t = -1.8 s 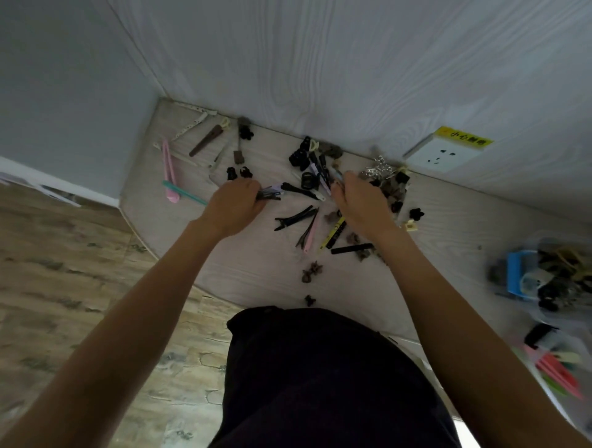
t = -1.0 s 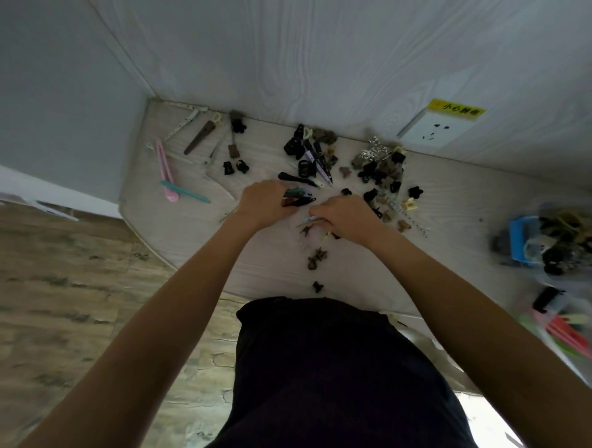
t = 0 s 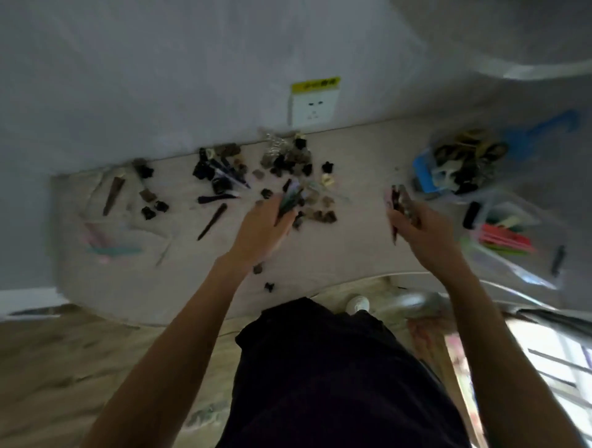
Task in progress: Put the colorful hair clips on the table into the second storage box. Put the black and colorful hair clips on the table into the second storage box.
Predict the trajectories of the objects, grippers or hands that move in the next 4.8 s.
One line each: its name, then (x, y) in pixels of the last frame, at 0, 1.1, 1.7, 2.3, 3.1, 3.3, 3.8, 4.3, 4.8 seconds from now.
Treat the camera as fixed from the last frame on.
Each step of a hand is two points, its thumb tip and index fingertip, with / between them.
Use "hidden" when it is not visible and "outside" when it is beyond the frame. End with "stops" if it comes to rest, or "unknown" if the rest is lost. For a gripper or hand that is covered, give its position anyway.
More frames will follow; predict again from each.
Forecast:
bunch of purple, teal and black hair clips: (290, 199) (534, 244) hidden hidden hidden hidden hidden hidden hidden
bunch of pink, pale and black hair clips: (399, 205) (554, 255) hidden hidden hidden hidden hidden hidden hidden
long dark hair clip: (213, 222) (213, 222) (213, 222) (262, 207) (259, 208) (251, 205) (242, 249) (213, 207) (229, 213)
yellow and black hair clip: (273, 216) (273, 216) (273, 216) (273, 216) (256, 202) (247, 198) (236, 246) (206, 204) (225, 207)
flat black hair clip: (289, 224) (289, 224) (289, 224) (289, 224) (289, 224) (283, 229) (266, 211) hidden hidden
left hand: (295, 206)/(291, 216) (525, 234)/(524, 228) (228, 236)/(212, 223) (257, 213)/(254, 210) (246, 213)/(244, 199) (238, 209)/(233, 197) (238, 255)/(236, 236) (200, 209)/(193, 202) (215, 212)/(209, 205)
right hand: (388, 211)/(396, 228) (566, 263)/(557, 243) (351, 208)/(338, 200) (336, 189)/(334, 183) (303, 195)/(307, 195) (294, 225)/(288, 220) (279, 211)/(277, 205) (230, 190)/(233, 172) (248, 196)/(264, 192)

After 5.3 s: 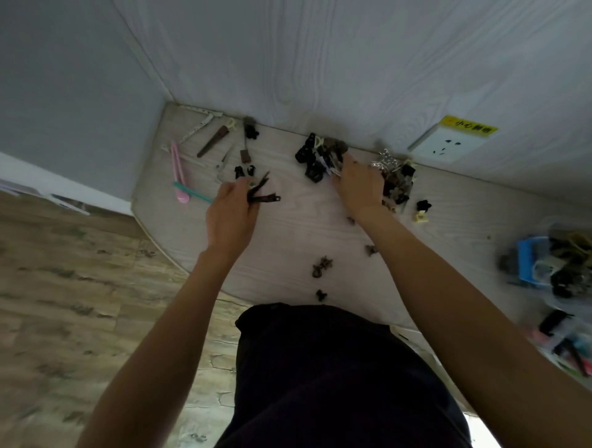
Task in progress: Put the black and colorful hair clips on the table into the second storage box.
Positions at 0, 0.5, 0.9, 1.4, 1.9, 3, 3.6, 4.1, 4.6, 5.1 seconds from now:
long dark hair clip: (266, 199) (254, 206) (290, 199) (510, 285) outside hidden hidden hidden hidden hidden
yellow and black hair clip: (259, 185) (251, 202) (287, 194) (496, 270) outside hidden hidden hidden hidden hidden
bunch of lilac and black hair clips: (331, 165) (335, 182) (368, 185) outside outside (590, 356) (572, 352) hidden hidden hidden
slim black hair clip: hidden (329, 175) (330, 179) (330, 179) (330, 179) (330, 179) (330, 179) (330, 179) (330, 179) (305, 193)
long pink hair clip: (179, 172) (179, 172) (179, 172) (179, 172) (179, 172) (179, 172) (179, 172) (179, 172) (179, 172) (179, 158)
left hand: (254, 198)/(246, 182) (246, 210)/(232, 209) (285, 200)/(276, 200) (494, 281)/(483, 269) outside (582, 354)/(591, 342) (573, 363)/(562, 348) (433, 273)/(443, 265) (207, 221)/(213, 189) (197, 174)/(199, 174)
right hand: (333, 168)/(348, 164) (339, 196)/(351, 198) (363, 192)/(376, 203) (587, 366)/outside outside outside outside/(575, 360) (482, 315)/(470, 300) (336, 195)/(338, 178) (312, 200)/(315, 199)

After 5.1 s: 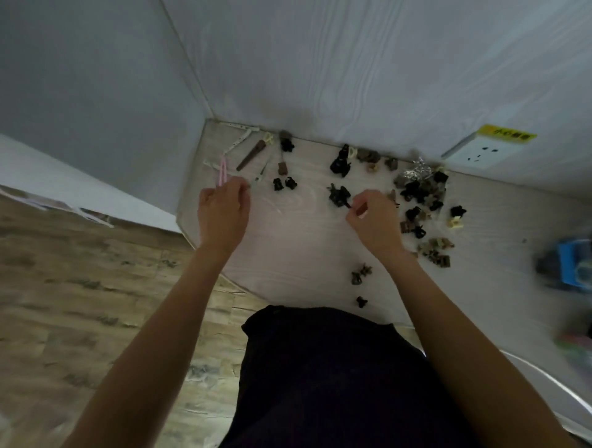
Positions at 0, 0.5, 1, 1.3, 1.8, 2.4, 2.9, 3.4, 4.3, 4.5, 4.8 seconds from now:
slim black hair clip: (344, 202) (259, 182) (264, 145) (272, 163) (285, 188) (304, 156) (300, 168) (291, 167) outside outside outside
long pink hair clip: (223, 172) (224, 179) (228, 174) (230, 152) (249, 180) (248, 139) (259, 153) (262, 174) (480, 270) (561, 314) outside
white patterned hair clip: (237, 142) (237, 142) (237, 142) (237, 142) (237, 142) (248, 140) (258, 139) hidden hidden hidden outside
left hand: (244, 188)/(244, 187) (229, 194)/(210, 174) (218, 186)/(212, 182) (223, 174)/(216, 159) (236, 187)/(228, 181) (234, 145)/(229, 142) (241, 148)/(243, 133) (248, 192)/(236, 185) (487, 283)/(472, 291) (574, 333)/(559, 323) outside
right hand: (352, 209)/(355, 208) (271, 208)/(266, 191) (269, 153)/(264, 142) (262, 163)/(248, 144) (308, 192)/(299, 185) (307, 156)/(311, 150) (306, 166)/(308, 165) (291, 165)/(296, 154) outside outside outside

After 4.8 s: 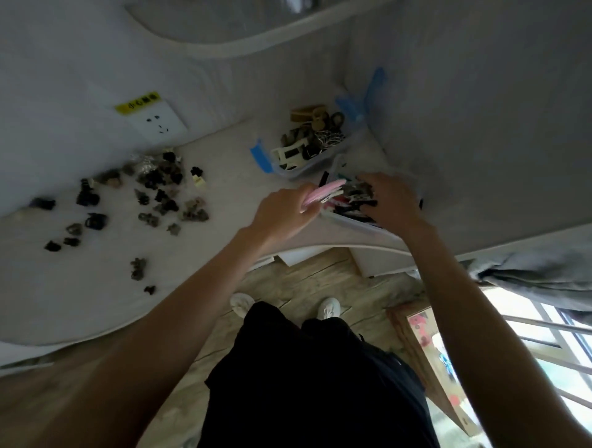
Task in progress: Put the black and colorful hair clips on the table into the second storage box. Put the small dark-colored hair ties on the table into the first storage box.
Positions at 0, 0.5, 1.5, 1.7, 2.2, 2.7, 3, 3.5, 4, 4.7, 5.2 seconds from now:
long pink hair clip: (322, 193) (368, 206) (378, 205) stops
handful of small brown claw clips: hidden hidden (195, 212) (195, 212) (195, 212) (195, 212) (195, 212) (195, 212) (194, 214) (193, 215) (189, 225)
left hand: (319, 199)/(316, 190) (374, 207)/(379, 184) (212, 217)/(221, 208) (151, 217)/(150, 203) (161, 191)/(160, 165) (119, 203)/(120, 195) (163, 226)/(159, 202) (201, 221)/(196, 197) (215, 217)/(215, 193) (193, 244)/(168, 201) (179, 221)/(179, 206)
right hand: (363, 208)/(361, 179) (392, 203)/(388, 184) (249, 217)/(242, 207) (195, 206)/(187, 193) (178, 188)/(183, 170) (187, 182)/(193, 175) (189, 184)/(188, 176) (300, 193)/(300, 190) (302, 189)/(299, 179) (199, 233)/(207, 196) (184, 243)/(194, 202)

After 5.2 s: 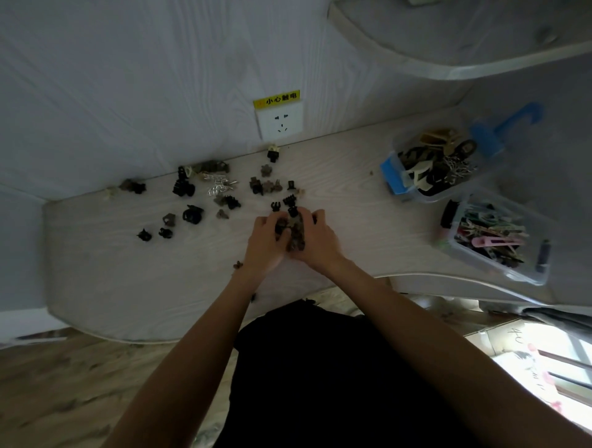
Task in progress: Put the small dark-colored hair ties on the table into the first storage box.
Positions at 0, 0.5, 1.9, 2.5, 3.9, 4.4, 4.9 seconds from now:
handful of small brown claw clips: (292, 233) (304, 223) hidden hidden hidden hidden hidden
handful of small black and brown claw clips: hidden hidden hidden hidden (276, 229) (277, 234) (288, 236)
cluster of small brown and silver clips: (216, 176) (216, 176) (216, 176) (216, 176) (273, 197) (279, 193) (279, 193)
left hand: (287, 228)/(285, 212) (296, 231)/(298, 218) (270, 261)/(239, 237) (254, 225)/(222, 200) (258, 198)/(253, 184) (269, 254)/(243, 227) (287, 250)/(276, 220)
right hand: (287, 252)/(300, 210) (305, 234)/(308, 218) (306, 246)/(316, 201) (262, 193)/(274, 164) (278, 197)/(277, 184) (297, 256)/(308, 219) (296, 246)/(295, 223)

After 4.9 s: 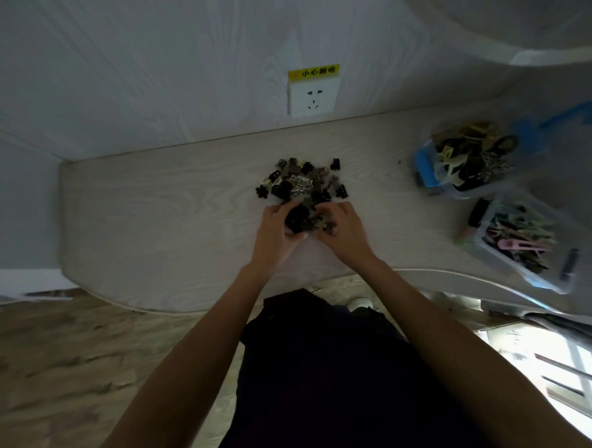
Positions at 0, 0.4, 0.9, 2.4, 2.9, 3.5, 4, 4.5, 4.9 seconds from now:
handful of small black and brown claw clips: (309, 220) (316, 216) (376, 189) hidden hidden hidden hidden hidden hidden
handful of small black claw clips: (294, 191) (294, 191) (294, 191) (306, 194) (303, 197) (296, 198) (299, 198) (461, 160) (491, 143)
left hand: (307, 234)/(297, 202) (317, 221)/(311, 202) (369, 187)/(374, 173) (297, 213)/(280, 176) (289, 207)/(282, 187) (292, 204)/(285, 191) (292, 202)/(285, 197) (404, 159)/(392, 154) (473, 132)/(467, 130)
right hand: (316, 231)/(317, 207) (319, 228)/(326, 209) (372, 203)/(386, 184) (311, 214)/(327, 178) (320, 208)/(321, 194) (305, 207)/(308, 190) (308, 205)/(317, 195) (429, 161)/(439, 146) (487, 153)/(484, 128)

